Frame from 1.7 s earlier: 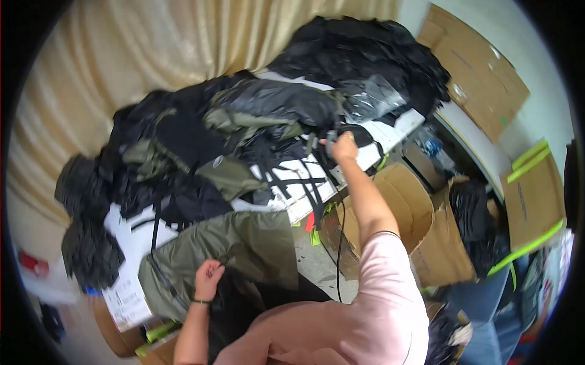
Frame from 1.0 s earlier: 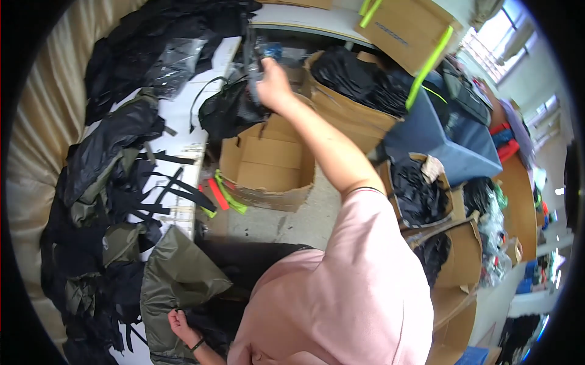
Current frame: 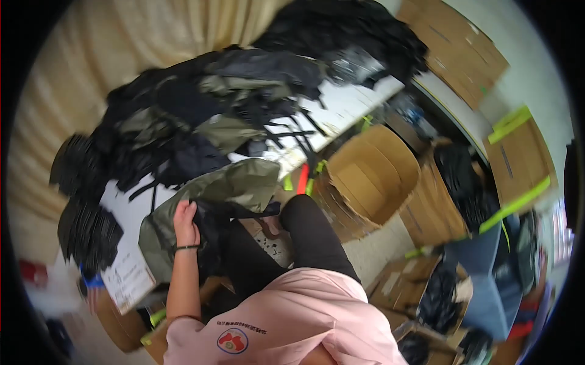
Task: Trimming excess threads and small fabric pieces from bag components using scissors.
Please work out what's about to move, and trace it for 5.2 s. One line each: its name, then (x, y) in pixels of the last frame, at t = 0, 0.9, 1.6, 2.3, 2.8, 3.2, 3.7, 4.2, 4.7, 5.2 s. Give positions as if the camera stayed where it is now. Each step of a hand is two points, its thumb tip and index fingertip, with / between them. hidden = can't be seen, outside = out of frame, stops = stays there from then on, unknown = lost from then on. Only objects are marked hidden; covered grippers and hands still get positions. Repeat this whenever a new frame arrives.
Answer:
scissors with gray wrapped handles: (491, 277) (401, 141) (212, 102) outside (198, 81) (236, 178) (265, 119) (250, 143) (242, 155) (202, 195)
olive and black bag shell: (208, 210) (80, 318) hidden hidden hidden hidden hidden hidden hidden hidden
olive and black bag shell: (203, 119) (203, 119) (206, 107) (186, 120) (203, 196) (217, 225) (233, 211) (236, 212) (232, 220) (223, 230)
right hand: (450, 331)/(449, 331) (407, 139)/(405, 136) (202, 109)/(214, 102) (188, 51)/(200, 29) (206, 88)/(207, 76) (249, 190)/(249, 174) (262, 146)/(267, 135) (255, 153)/(249, 147) (255, 161)/(253, 152) (219, 200)/(213, 179)

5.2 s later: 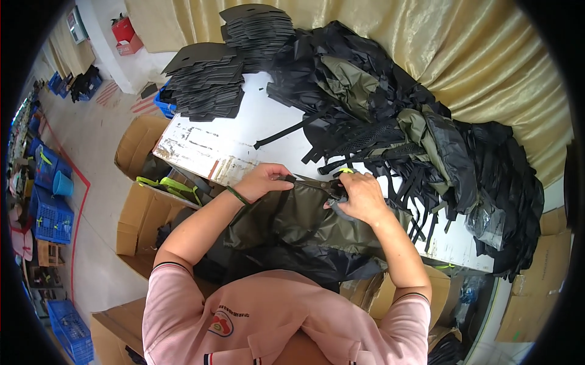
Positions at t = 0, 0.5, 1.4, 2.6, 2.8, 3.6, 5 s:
scissors with gray wrapped handles: (326, 186) (328, 190) (332, 198) (373, 231) (366, 238) (335, 238) (344, 229)
olive and black bag shell: (306, 226) (302, 230) (299, 235) (305, 189) (304, 196) (297, 186) (286, 186)
left hand: (290, 186)/(293, 180) (294, 189)/(296, 183) (299, 199)/(303, 191) (290, 110)/(292, 100) (308, 165)/(311, 159) (309, 227)/(313, 225) (319, 232)/(321, 227)
right hand: (332, 206)/(348, 188) (334, 208)/(348, 191) (335, 219)/(352, 201) (365, 238)/(372, 231) (361, 245)/(366, 240) (346, 249)/(350, 240) (340, 245)/(351, 237)

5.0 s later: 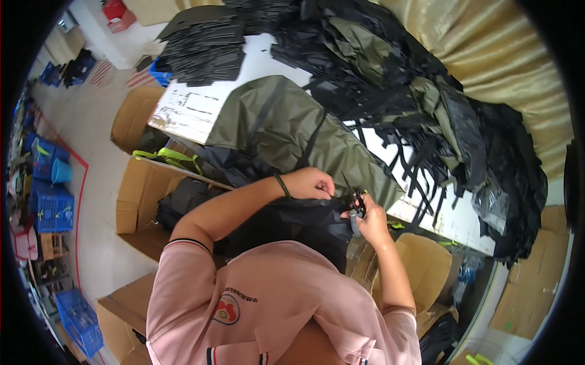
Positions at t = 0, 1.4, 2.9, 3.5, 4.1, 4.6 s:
scissors with gray wrapped handles: (354, 198) (413, 154) (520, 203) (383, 174) (396, 177) (431, 180)
olive and black bag shell: (292, 151) (135, 120) hidden hidden hidden hidden
olive and black bag shell: (361, 50) (361, 50) (416, 217) (300, 182) (308, 184) (321, 189)
left hand: (328, 200)/(330, 195) (54, 90)/(54, 90) (369, 216)/(362, 194) (228, 163)/(222, 144) (327, 161)/(326, 155) (313, 154)/(312, 150)
right hand: (349, 214)/(360, 206) (396, 158)/(404, 156) (520, 190)/(512, 184) (376, 188)/(383, 180) (388, 187)/(399, 184) (416, 184)/(423, 182)

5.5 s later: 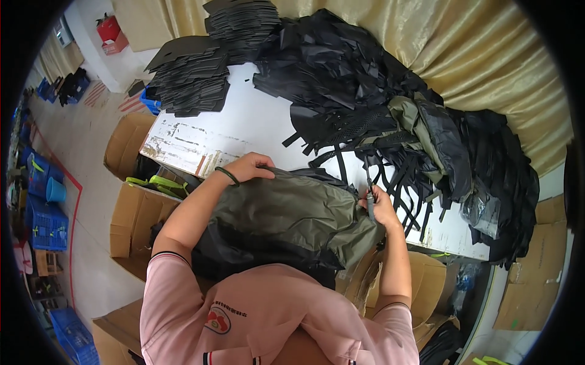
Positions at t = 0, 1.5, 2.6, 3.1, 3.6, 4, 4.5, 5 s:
scissors with gray wrapped handles: (370, 190) (311, 186) (335, 246) (328, 241) (349, 255) (350, 257) (358, 253) (357, 237)
olive and black bag shell: (288, 219) (284, 226) (281, 193) (279, 190) (283, 194) stops
left hand: (273, 178)/(274, 174) (283, 192)/(281, 185) (309, 242)/(311, 237) (301, 230)/(305, 224) (316, 243)/(323, 238) (317, 247)/(323, 244) (321, 234)/(323, 234) (322, 243)/(325, 234)
right hand: (362, 203)/(367, 199) (320, 203)/(333, 185) (334, 255)/(340, 246) (328, 251)/(336, 240) (331, 253)/(342, 251) (330, 254)/(342, 251) (343, 255)/(354, 246) (337, 245)/(348, 239)

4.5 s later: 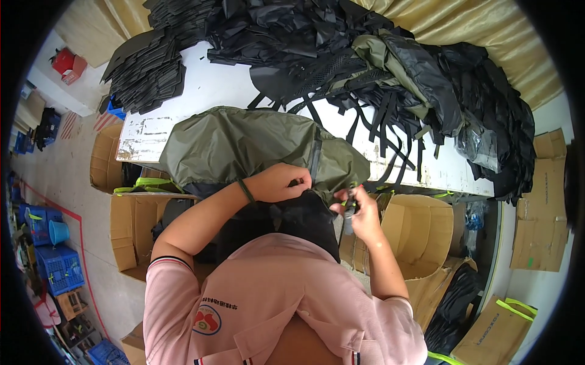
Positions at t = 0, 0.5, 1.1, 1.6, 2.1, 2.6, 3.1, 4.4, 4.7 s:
scissors with gray wrapped handles: (350, 203) (344, 186) (346, 201) (345, 201) (344, 202) (338, 190) (352, 178) (268, 162) (296, 150)
olive and black bag shell: (258, 155) (256, 155) (257, 157) (255, 157) (256, 157) (249, 160) (252, 167) (180, 196) (69, 196)
left hand: (304, 189)/(306, 189) (308, 199)/(309, 188) (311, 200)/(313, 191) (311, 199)/(315, 192) (311, 199)/(315, 192) (310, 198)/(313, 189) (223, 192)/(221, 187) (192, 192)/(194, 175) (46, 195)/(43, 179)
right hand: (334, 207)/(344, 196) (324, 198)/(335, 190) (352, 222)/(369, 203) (348, 222)/(365, 202) (349, 221)/(366, 205) (328, 203)/(336, 192) (341, 190)/(348, 184) (257, 184)/(258, 170) (281, 163)/(287, 156)

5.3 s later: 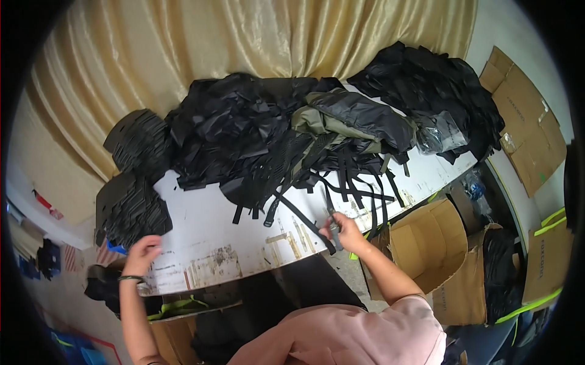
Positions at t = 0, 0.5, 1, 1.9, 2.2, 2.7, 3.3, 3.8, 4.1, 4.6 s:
scissors with gray wrapped handles: (332, 220) (400, 144) (419, 136) (408, 104) (326, 183) (332, 215) (338, 207) (343, 209) (344, 213) (353, 222)
olive and black bag shell: (364, 119) (352, 116) (356, 109) (298, 249) (272, 274) (279, 280) (281, 283) stops
left hand: (160, 252)/(159, 241) (292, 132)/(288, 124) (308, 85)/(302, 88) (100, 257)/(99, 247) (185, 269)/(181, 268) (224, 258)/(220, 251) (222, 255)/(221, 256) (323, 233)/(322, 229) (325, 235)/(328, 233) (323, 244)/(328, 236)
right hand: (323, 230)/(329, 225) (395, 146)/(406, 148) (411, 133)/(417, 135) (395, 117)/(405, 98) (322, 201)/(328, 191) (330, 231)/(332, 222) (337, 225)/(338, 218) (340, 227)/(339, 219) (341, 230)/(341, 221) (370, 228)/(369, 215)

